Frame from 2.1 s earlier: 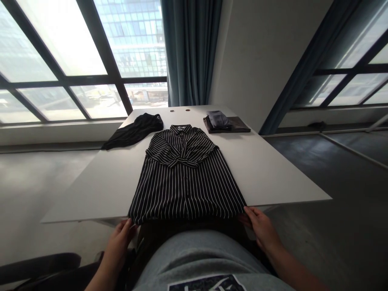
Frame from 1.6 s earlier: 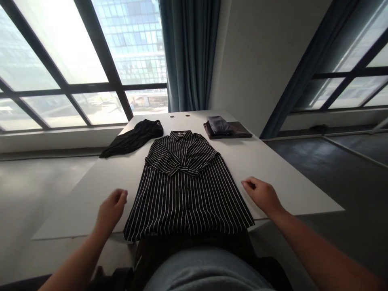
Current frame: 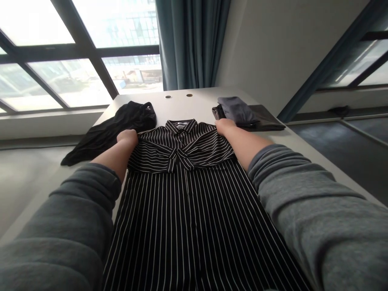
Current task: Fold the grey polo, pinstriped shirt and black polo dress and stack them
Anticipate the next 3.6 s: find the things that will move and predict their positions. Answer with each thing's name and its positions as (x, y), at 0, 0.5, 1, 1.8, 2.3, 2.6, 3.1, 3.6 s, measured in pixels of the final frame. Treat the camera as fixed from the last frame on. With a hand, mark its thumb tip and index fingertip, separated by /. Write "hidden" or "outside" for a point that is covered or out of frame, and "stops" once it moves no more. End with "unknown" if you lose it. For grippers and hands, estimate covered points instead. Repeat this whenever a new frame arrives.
black pinstriped shirt: (187, 202) (188, 203) (190, 205) (189, 211) (172, 209) (172, 213) (183, 216) (193, 215)
left hand: (135, 137)/(132, 136) (148, 146)/(144, 139) (153, 150)/(147, 141) (124, 252)/(121, 224) outside outside outside outside
right hand: (216, 128)/(216, 126) (209, 141)/(208, 133) (209, 143)/(208, 134) (185, 159)/(183, 155) (131, 148)/(126, 150) (133, 146)/(134, 148) (148, 137)/(149, 138) (164, 141)/(164, 142)

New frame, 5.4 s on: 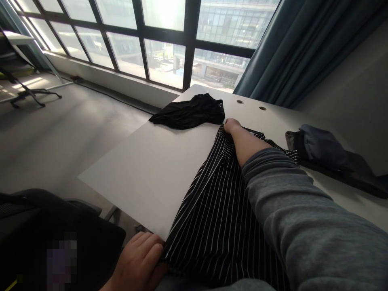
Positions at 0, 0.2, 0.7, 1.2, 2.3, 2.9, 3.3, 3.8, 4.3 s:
black pinstriped shirt: (226, 206) (225, 206) (223, 202) (230, 204) (247, 219) (254, 211) (235, 197) stops
left hand: (162, 252)/(163, 259) (161, 252)/(163, 259) (170, 256)/(173, 256) (194, 221)/(200, 204) (186, 247)/(196, 224) outside outside outside outside
right hand: (223, 122)/(225, 121) (223, 117)/(226, 117) (222, 124)/(222, 126) (213, 130)/(215, 129) (254, 138)/(252, 134) (324, 221)/(310, 208) (303, 163)/(300, 157) (294, 152)/(293, 150) (287, 153)/(288, 153)

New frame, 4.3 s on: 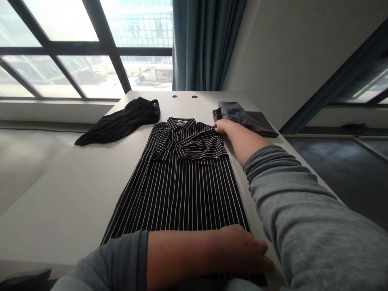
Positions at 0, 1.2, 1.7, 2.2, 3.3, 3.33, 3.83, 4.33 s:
black pinstriped shirt: (182, 184) (184, 185) (179, 188) (176, 186) (175, 191) stops
left hand: (263, 266)/(261, 267) outside outside outside (156, 244)/(161, 241) (148, 233)/(153, 229) (135, 223)/(141, 202) (112, 278)/(117, 252)
right hand: (214, 130)/(215, 129) (217, 127)/(218, 119) (203, 122)/(203, 118) (192, 128)/(193, 124) (187, 147)/(185, 139) (188, 155)/(186, 146) (201, 253)/(193, 224) (201, 290)/(193, 270)

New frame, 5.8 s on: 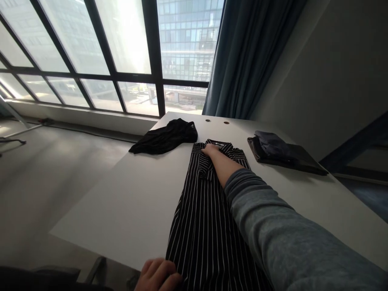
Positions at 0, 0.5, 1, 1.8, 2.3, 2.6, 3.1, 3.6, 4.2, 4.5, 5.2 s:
black pinstriped shirt: hidden (211, 213) (213, 213) (224, 218) (224, 219) (226, 222) (226, 218) (224, 225) (221, 227) (218, 225) (217, 221)

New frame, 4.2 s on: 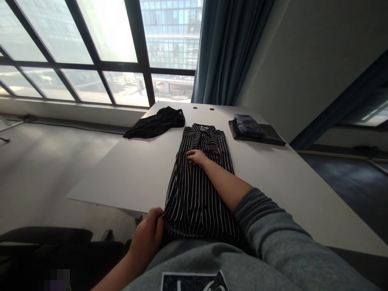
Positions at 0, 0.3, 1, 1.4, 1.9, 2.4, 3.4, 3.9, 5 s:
left hand: (159, 218)/(162, 215) (155, 230)/(153, 230) (157, 230)/(163, 229) (154, 237)/(161, 234) (191, 159)/(190, 155) (196, 141)/(193, 137) (177, 186)/(189, 174) (180, 214)/(190, 198) (159, 217)/(171, 210)
right hand: (187, 158)/(186, 155) (187, 158)/(186, 156) (188, 159)/(188, 158) (189, 160)/(188, 159) (205, 146)/(205, 146) (214, 142)/(215, 138) (222, 188)/(214, 173) (235, 227)/(219, 211) (248, 226)/(234, 214)

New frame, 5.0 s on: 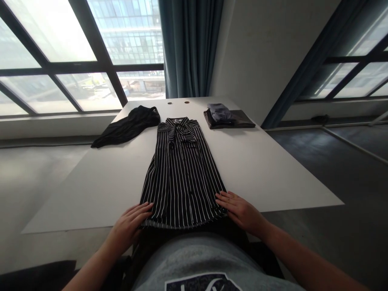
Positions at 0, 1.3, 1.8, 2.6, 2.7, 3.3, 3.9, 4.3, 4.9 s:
black pinstriped shirt: (181, 171) (181, 171) (182, 171) (182, 173) (182, 173) (182, 172) (182, 173) (183, 175) (182, 162)
left hand: (141, 225)/(153, 215) (132, 224)/(145, 222) (134, 222)/(152, 211) (140, 223)/(149, 220) (140, 222)/(149, 219) (143, 214)/(147, 210) (143, 216)/(148, 214) (141, 220)/(147, 216) (144, 180)/(144, 182)
right hand: (228, 210)/(214, 202) (231, 211)/(221, 208) (233, 210)/(222, 208) (233, 212)/(226, 211) (234, 212)/(226, 211) (232, 208)/(226, 207) (233, 206)/(225, 204) (235, 207)/(227, 207) (216, 164)/(216, 167)

